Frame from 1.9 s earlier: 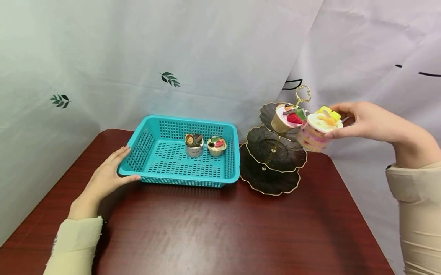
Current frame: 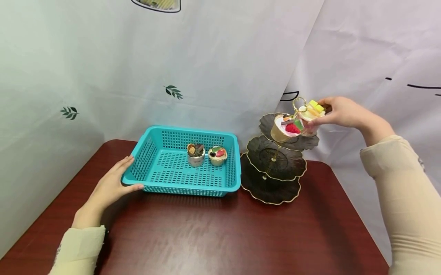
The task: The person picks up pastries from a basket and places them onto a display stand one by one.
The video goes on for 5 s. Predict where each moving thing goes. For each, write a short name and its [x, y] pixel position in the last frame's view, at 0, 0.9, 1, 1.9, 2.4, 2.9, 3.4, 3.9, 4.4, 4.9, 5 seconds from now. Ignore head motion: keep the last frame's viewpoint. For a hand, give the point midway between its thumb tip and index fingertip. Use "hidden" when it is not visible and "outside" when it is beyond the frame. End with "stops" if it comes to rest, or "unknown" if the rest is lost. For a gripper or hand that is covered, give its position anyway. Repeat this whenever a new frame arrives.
right hand: [311, 115] [307, 120] [307, 121] [311, 116] [320, 111] [326, 106] [330, 106] [313, 123] [286, 141] [255, 154] [250, 155]

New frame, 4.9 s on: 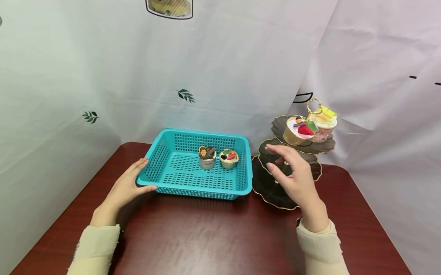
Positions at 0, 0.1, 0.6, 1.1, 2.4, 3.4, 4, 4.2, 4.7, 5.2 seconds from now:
right hand: [267, 157] [261, 158] [251, 165] [237, 167] [223, 155] [213, 149] [206, 147] [205, 146] [203, 147] [202, 152]

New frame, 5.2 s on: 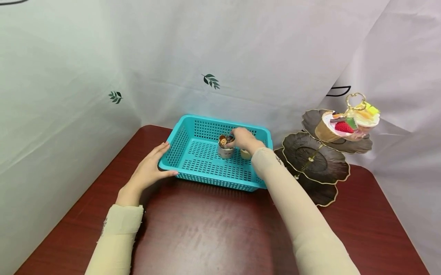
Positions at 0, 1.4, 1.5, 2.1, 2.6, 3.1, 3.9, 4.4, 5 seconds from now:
dessert cup with chocolate and cookie topping: [226, 147] [226, 147] [226, 147] [227, 146] [227, 143] [228, 142] [228, 142] [239, 146] [252, 148]
right hand: [223, 142] [223, 145] [223, 145] [223, 144] [223, 141] [223, 139] [223, 141] [234, 143] [248, 146]

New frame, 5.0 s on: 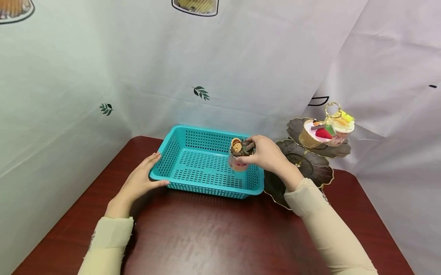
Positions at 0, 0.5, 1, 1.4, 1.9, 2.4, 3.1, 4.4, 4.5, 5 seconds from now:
dessert cup with chocolate and cookie topping: [241, 154] [258, 159] [271, 161] [279, 163] [290, 165] [294, 163] stops
right hand: [237, 153] [255, 158] [272, 160] [280, 162] [291, 164] [298, 160] [298, 156] [300, 156] [300, 157] [300, 160]

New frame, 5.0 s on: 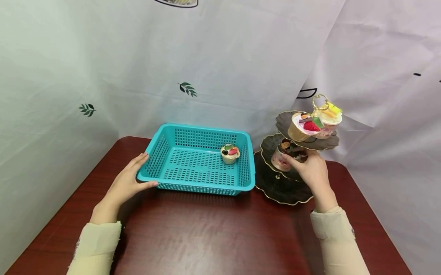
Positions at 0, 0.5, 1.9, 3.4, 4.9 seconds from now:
right hand: [289, 154] [294, 153] [286, 157] [239, 158] [228, 145]

